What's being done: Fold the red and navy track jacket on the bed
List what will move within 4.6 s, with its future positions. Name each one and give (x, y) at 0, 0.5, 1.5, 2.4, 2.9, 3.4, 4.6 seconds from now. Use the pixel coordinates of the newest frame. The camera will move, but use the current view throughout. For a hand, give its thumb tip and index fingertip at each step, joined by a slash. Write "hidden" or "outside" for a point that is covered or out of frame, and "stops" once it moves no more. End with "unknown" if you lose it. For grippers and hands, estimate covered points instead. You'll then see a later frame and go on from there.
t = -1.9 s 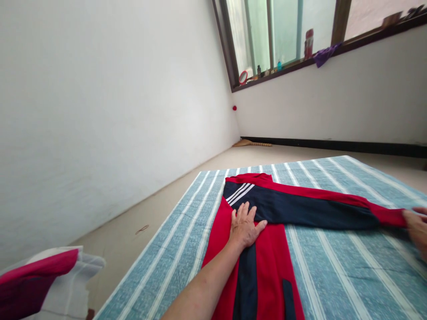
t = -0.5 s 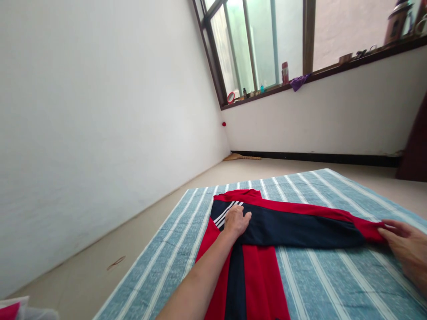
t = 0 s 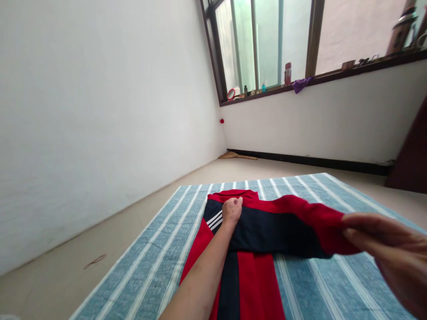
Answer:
red and navy track jacket: (239, 253) (232, 253) (234, 245) (234, 242) (234, 242) (233, 243) (233, 246)
left hand: (241, 198)/(238, 199) (233, 192)/(231, 195) (234, 205)/(234, 194) (232, 204)/(236, 196) (234, 201)/(235, 196) (233, 202)/(235, 194) (220, 197)/(221, 194)
right hand: (350, 242)/(349, 232) (259, 297)/(259, 305) (259, 216)/(257, 219) (263, 208)/(258, 206) (246, 220)/(243, 222) stops

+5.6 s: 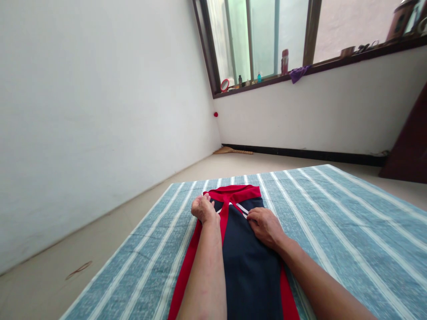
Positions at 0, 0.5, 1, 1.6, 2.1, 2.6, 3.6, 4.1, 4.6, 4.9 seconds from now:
left hand: (202, 192)/(201, 192) (194, 190)/(193, 191) (201, 192)/(201, 193) (210, 190)/(207, 191) (236, 202)/(235, 196) (224, 196)/(221, 191) (231, 200)/(226, 199) (227, 194)/(224, 193) (226, 199)/(224, 194) (227, 200)/(224, 195)
right hand: (250, 221)/(246, 224) (250, 220)/(246, 224) (250, 220)/(246, 224) (250, 220)/(246, 225) (251, 223)/(246, 226) (251, 221)/(246, 225) (250, 217)/(245, 221) (237, 206)/(231, 205) (233, 203)/(232, 201) (237, 203)/(235, 203)

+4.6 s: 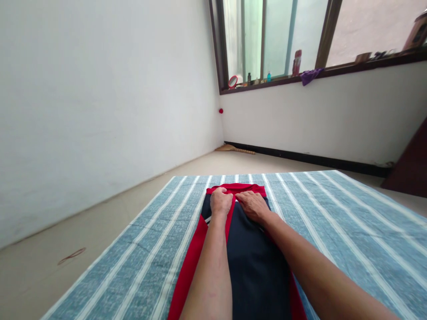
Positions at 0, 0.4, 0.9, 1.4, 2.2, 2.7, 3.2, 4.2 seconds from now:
red and navy track jacket: (237, 250) (237, 250) (236, 249) (236, 256) (238, 264) stops
right hand: (238, 200)/(236, 198) (242, 201)/(239, 201) (234, 215)/(235, 202) (246, 208)/(251, 194) (233, 266)/(236, 237) (230, 290)/(230, 255) unknown

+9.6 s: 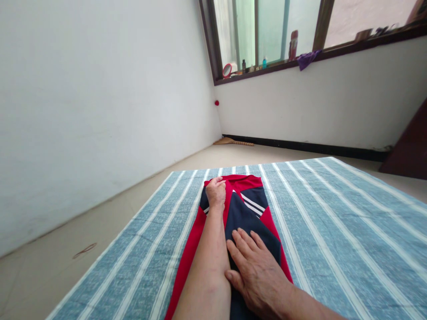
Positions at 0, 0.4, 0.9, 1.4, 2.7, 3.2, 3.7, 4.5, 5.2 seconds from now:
left hand: (225, 185)/(224, 178) (225, 186)/(224, 178) (225, 186)/(224, 178) (226, 186)/(225, 178) (223, 183)/(221, 178) (221, 179)/(221, 179) (218, 180)/(218, 181) (221, 181)/(221, 183) (215, 223)/(213, 219)

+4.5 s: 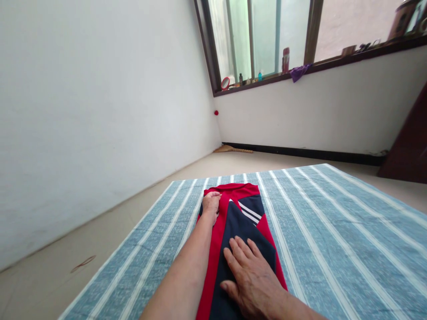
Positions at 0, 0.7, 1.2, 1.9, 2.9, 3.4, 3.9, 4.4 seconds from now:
red and navy track jacket: (232, 250) (230, 260) (230, 259) (230, 259) (233, 256) (233, 257) (234, 262) (237, 274)
left hand: (220, 190)/(220, 191) (214, 231)/(212, 228) (215, 232)/(213, 226) (210, 230)/(209, 224) (236, 225)/(233, 211) (235, 226)/(234, 212) (213, 268)/(217, 246) (197, 309)/(198, 282)
right hand: (220, 286)/(221, 251) (224, 286)/(224, 255) (240, 254)/(237, 233) (233, 268)/(233, 238) (226, 274)/(229, 240) (226, 273)/(230, 241) unknown

